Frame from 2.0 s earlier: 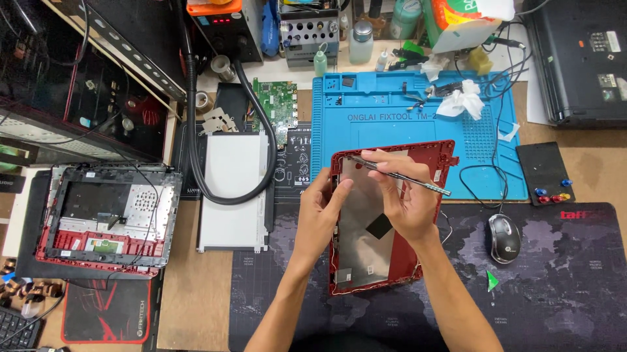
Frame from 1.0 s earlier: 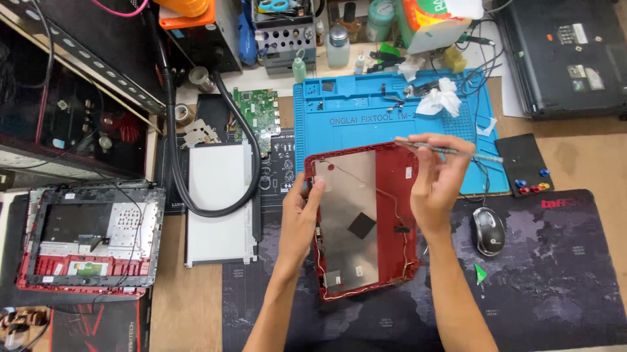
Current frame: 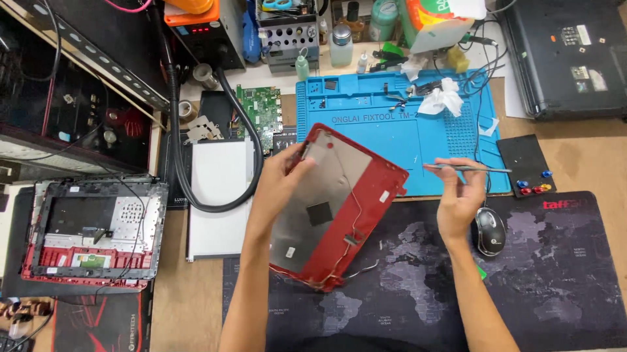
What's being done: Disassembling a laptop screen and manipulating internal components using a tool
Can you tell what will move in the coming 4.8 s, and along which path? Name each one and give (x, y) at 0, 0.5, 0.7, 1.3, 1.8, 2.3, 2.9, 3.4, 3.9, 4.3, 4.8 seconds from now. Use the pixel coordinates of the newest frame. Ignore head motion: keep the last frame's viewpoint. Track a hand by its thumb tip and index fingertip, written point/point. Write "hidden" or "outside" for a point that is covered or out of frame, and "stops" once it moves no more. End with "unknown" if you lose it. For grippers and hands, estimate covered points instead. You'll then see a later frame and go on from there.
metal tweezers: (468, 168) (434, 169) (436, 169) (428, 166) (427, 163) (427, 163) (423, 169) (426, 159) (381, 171) (384, 166) (388, 166)
left hand: (316, 160)/(316, 146) (362, 178)/(365, 158) (360, 178)/(364, 159) (353, 174)/(358, 155) (352, 174)/(358, 156) (347, 172)/(354, 152) (335, 182)/(343, 164) (323, 187)/(334, 161) (327, 188)/(341, 166) (324, 198)/(339, 162) (313, 186)/(325, 158)
right hand: (450, 166)/(451, 163) (403, 164)/(415, 161) (405, 161)/(417, 157) (400, 163)/(409, 163) (399, 161)/(409, 163) (400, 161)/(408, 165) (396, 174)/(406, 174) (405, 158)/(412, 160) (354, 172)/(366, 169) (360, 165)/(367, 166) (366, 170)/(374, 170)

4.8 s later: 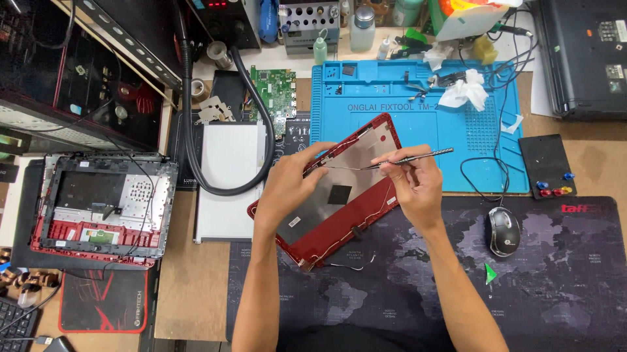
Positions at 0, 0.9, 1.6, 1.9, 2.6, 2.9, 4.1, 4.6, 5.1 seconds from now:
red laptop lid with wires: (338, 194) (344, 179) (341, 173) (341, 178) (336, 168) (335, 178) (351, 190) (368, 195) (365, 206)
metal tweezers: (408, 159) (418, 155) (414, 144) (404, 132) (376, 135) (390, 133) (407, 239) (440, 179) (377, 170)
left hand: (327, 175)/(341, 147) (322, 167)/(338, 131) (319, 160)/(322, 138) (316, 180)/(322, 144) (297, 195)/(281, 168) (282, 184)/(277, 163) (307, 151)/(306, 120) (311, 141)/(322, 137) (318, 154)/(328, 145)
right hand: (384, 162)/(392, 162) (391, 156)/(400, 158) (390, 146)/(398, 147) (376, 134)/(385, 133) (350, 141)/(355, 137) (362, 148)/(366, 139) (395, 246)/(392, 242) (415, 186)/(421, 179) (352, 173)/(358, 169)

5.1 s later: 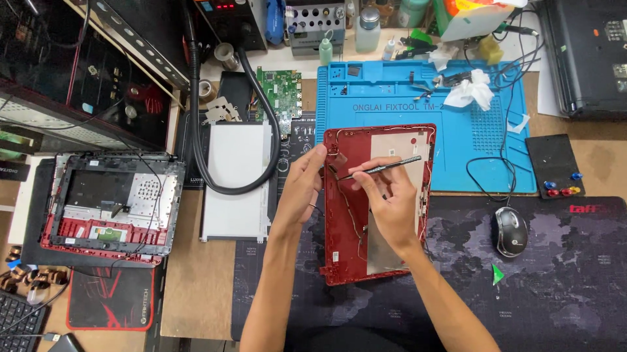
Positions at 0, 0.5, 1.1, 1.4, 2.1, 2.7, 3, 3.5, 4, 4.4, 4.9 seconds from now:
metal tweezers: (382, 168) (440, 181) (369, 165) (366, 169) (357, 178) (354, 180) (387, 159) (417, 156) (403, 157) (380, 153) (378, 154)
left hand: (324, 153)/(334, 145) (326, 168)/(332, 144) (319, 160)/(313, 160) (318, 157)/(312, 160) (331, 178)/(307, 164) (331, 178)/(309, 163) (337, 180)/(320, 147) (332, 180)/(324, 150) (334, 171)/(331, 151) (343, 173)/(336, 156) (343, 172)/(336, 157)
right hand: (358, 171)/(363, 168) (411, 167)/(428, 168) (346, 163)/(357, 162) (338, 163)/(348, 164) (332, 171)/(339, 170) (327, 172)/(332, 172) (370, 152)/(376, 154) (399, 149)/(408, 151) (382, 157)/(391, 152) (357, 154)/(365, 152) (352, 154)/(361, 153)

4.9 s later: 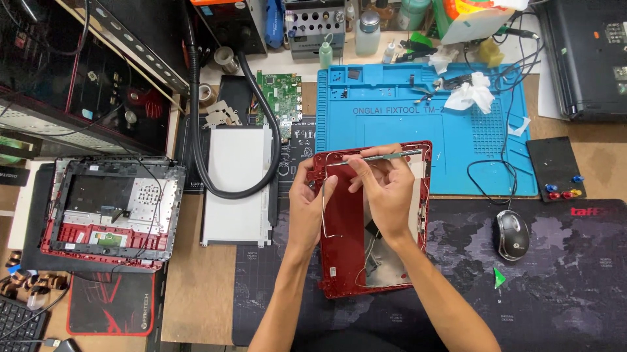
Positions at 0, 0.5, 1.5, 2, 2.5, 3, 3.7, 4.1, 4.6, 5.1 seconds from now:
red laptop lid with wires: (370, 220) (370, 223) (370, 225) (367, 225) (360, 222) (361, 222) (359, 225) (361, 229) stops
metal tweezers: (378, 157) (383, 154) (430, 160) (404, 167) (430, 151) (429, 153) (400, 115) stops
left hand: (343, 176)/(336, 160) (336, 180)/(331, 165) (340, 174)/(328, 160) (328, 169)/(326, 162) (319, 166)/(317, 159) (313, 166)/(312, 160) (318, 168)/(316, 161) stops
right hand: (353, 157)/(361, 157) (365, 152)/(371, 153) (402, 162)/(416, 157) (375, 164)/(385, 164) (406, 158)/(414, 154) (402, 154)/(412, 154) (384, 141)/(383, 131) (384, 135)/(382, 130) stops

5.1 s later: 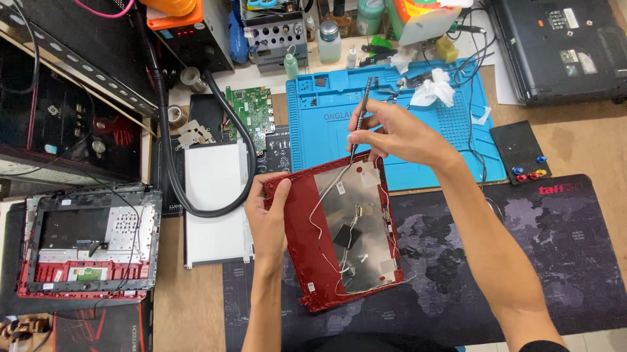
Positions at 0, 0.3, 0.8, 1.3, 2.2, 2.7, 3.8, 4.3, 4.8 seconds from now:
red laptop lid with wires: (338, 233) (333, 230) (332, 218) (333, 219) (332, 220) (327, 216) (327, 205) (323, 186) (337, 183)
metal tweezers: (362, 115) (363, 126) (404, 116) (409, 128) (397, 128) (397, 129) (384, 140) (432, 128) (453, 153)
left hand: (290, 177)/(290, 172) (283, 178)/(280, 171) (271, 177)/(270, 172) (272, 181)/(269, 174) (272, 178)/(271, 173) (266, 176)/(266, 172) (256, 176)/(255, 172) (239, 182)/(237, 179) (256, 191)/(254, 190)
right hand: (346, 138)/(350, 132) (356, 151)/(341, 138) (391, 116)/(397, 112) (391, 128)/(397, 127) (383, 130)/(389, 129) (381, 131)/(389, 129) (368, 147)/(375, 144) (422, 123)/(425, 124) (422, 158)/(437, 170)

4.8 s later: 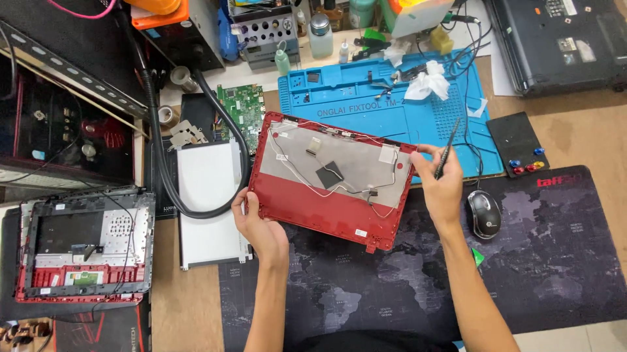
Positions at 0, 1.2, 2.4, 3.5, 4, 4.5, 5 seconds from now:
red laptop lid with wires: (330, 182) (337, 188) (325, 204) (324, 189) (325, 183) (321, 170) (313, 135)
metal tweezers: (447, 149) (394, 148) (414, 194) (398, 175) (401, 174) (397, 172) hidden
white-backed LCD panel: (213, 204) (213, 204) (213, 204) (218, 225) (220, 271) (215, 296) (291, 178)
left hand: (249, 192)/(246, 191) (285, 192)/(286, 179) (245, 192)/(255, 196) (200, 254)/(195, 244) (190, 295)/(186, 283) (182, 328)/(176, 310) (297, 221)/(271, 209)
right hand: (416, 154)/(431, 166) (369, 166)/(387, 171) (399, 206)/(414, 205) (385, 196)/(400, 195) (386, 193)/(389, 182) (379, 189)/(379, 172) (354, 205)/(355, 193)

